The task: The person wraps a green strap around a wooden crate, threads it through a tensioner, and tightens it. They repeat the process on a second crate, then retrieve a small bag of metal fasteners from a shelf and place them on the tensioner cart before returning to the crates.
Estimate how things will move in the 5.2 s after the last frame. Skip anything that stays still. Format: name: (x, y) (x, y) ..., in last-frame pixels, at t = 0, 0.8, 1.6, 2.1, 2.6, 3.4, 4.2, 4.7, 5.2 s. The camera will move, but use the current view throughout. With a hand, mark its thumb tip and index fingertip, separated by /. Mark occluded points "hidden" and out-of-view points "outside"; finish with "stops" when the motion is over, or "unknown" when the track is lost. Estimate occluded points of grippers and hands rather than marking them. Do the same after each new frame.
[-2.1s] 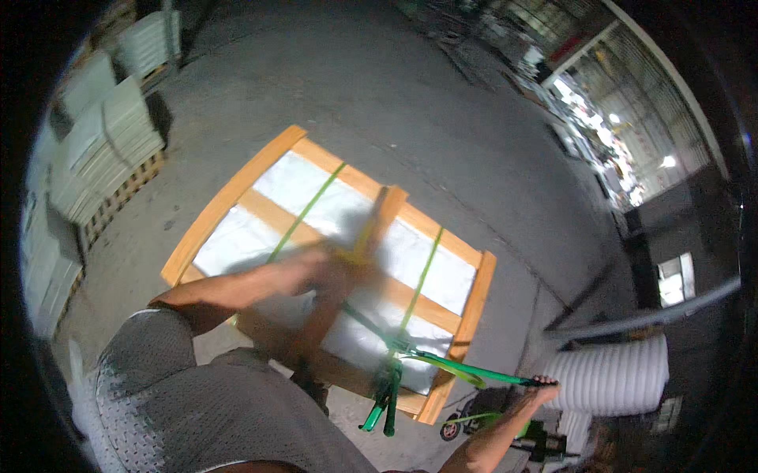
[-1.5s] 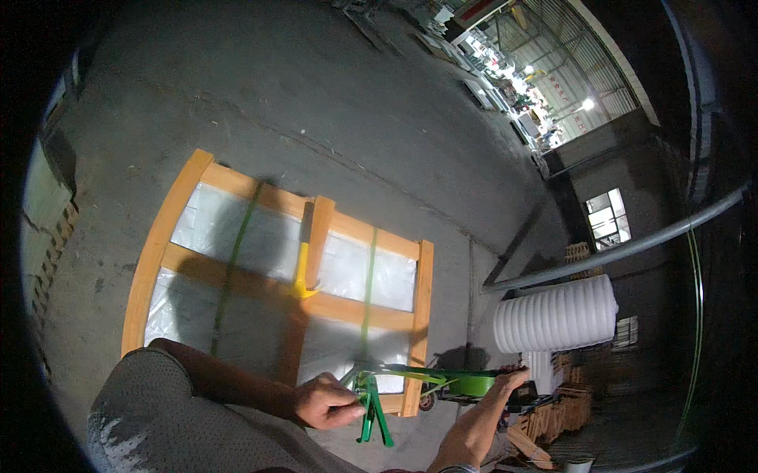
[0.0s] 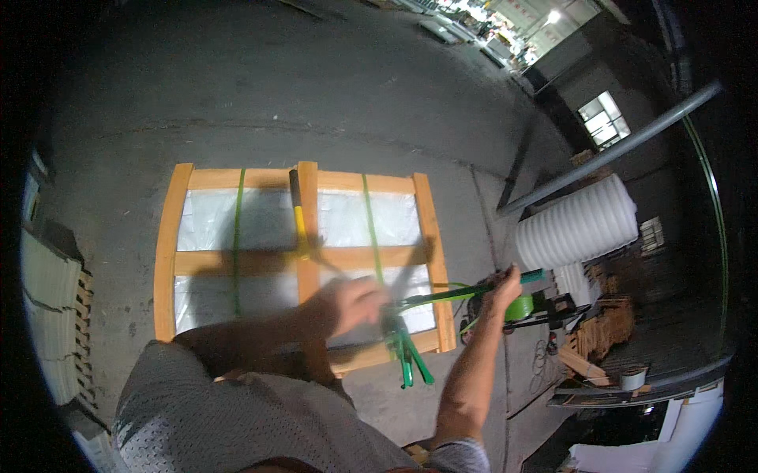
long-handled green strap crimper: (400, 305) (392, 305) (386, 307) (390, 316) (336, 272) (342, 285) (335, 288) stops
green strap tensioner: (405, 352) (405, 352) (405, 352) (405, 352) (405, 352) (405, 352) (405, 346) (398, 335) (390, 332)
left hand: (378, 297)/(377, 306) (264, 368)/(254, 362) (256, 350)/(253, 341) (259, 374)/(255, 364) (317, 373)/(312, 366) (327, 393)/(323, 387) (399, 395)/(390, 390) (403, 369)/(399, 375) (402, 369)/(397, 372)
right hand: (516, 265)/(507, 275) (506, 259)/(503, 270) (514, 273)/(511, 282) (541, 278)/(535, 291) (294, 330)/(296, 319) (341, 387)/(338, 378) (381, 362)/(383, 361) (389, 370)/(390, 373) (385, 376)/(387, 378)

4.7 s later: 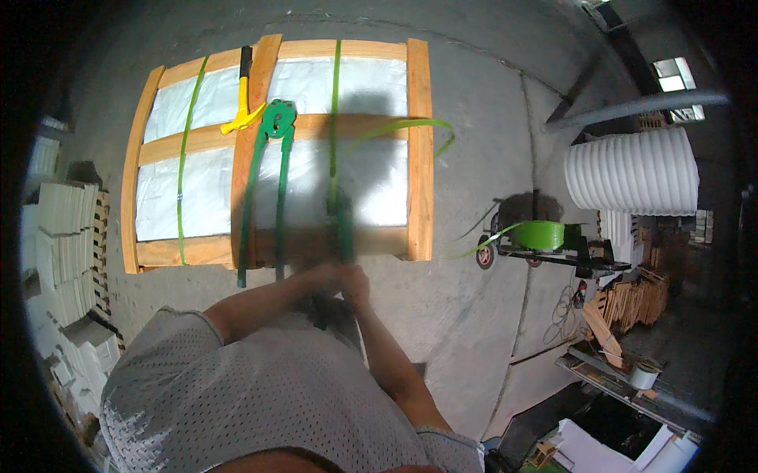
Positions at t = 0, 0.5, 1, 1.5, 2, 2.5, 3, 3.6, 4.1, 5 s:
green strap tensioner: (342, 225) (341, 221) (342, 221) (383, 217) (461, 269) (463, 298) (445, 302) (437, 314) (435, 304) (477, 319)
green strap offcut: (411, 123) (411, 123) (411, 123) (343, 112) (530, 243) (522, 354) (521, 348) (477, 350) (452, 440) (500, 351)
left hand: (351, 272)/(351, 279) (351, 272)/(352, 275) (356, 266)/(353, 261) (408, 252)/(420, 244) (448, 303)/(442, 308) (408, 298)/(406, 286) (392, 299)/(392, 289) (394, 307)/(393, 297) (391, 310)/(388, 303) (448, 334)/(438, 333)
right hand: (341, 270)/(345, 275) (343, 277)/(347, 281) (344, 273)/(345, 271) (406, 256)/(411, 255) (436, 309)/(425, 306) (445, 349)/(440, 348) (442, 353)/(440, 351) (472, 325)/(466, 330) (418, 327)/(412, 326) (470, 341)/(461, 341)

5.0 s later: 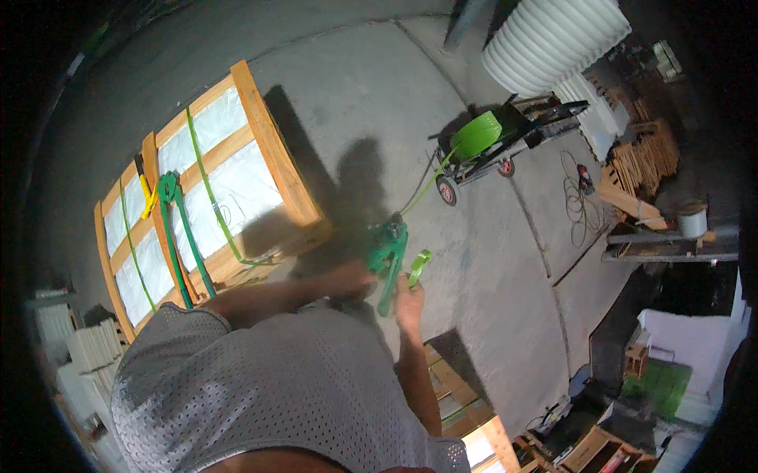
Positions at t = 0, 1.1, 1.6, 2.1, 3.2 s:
green strap tensioner: (388, 247) (405, 141) (478, 108) (533, 95) (566, 82)
green strap offcut: (418, 267) (468, 295) (496, 265) (480, 243) (407, 208)
left hand: (374, 280)/(366, 283) (394, 165)/(387, 177) (465, 114)/(451, 121) (526, 96)/(514, 99) (564, 101)/(565, 102)
right hand: (402, 276)/(397, 281) (487, 337)/(488, 342) (500, 282)/(498, 291) (460, 276)/(458, 283) (436, 291)/(423, 302)

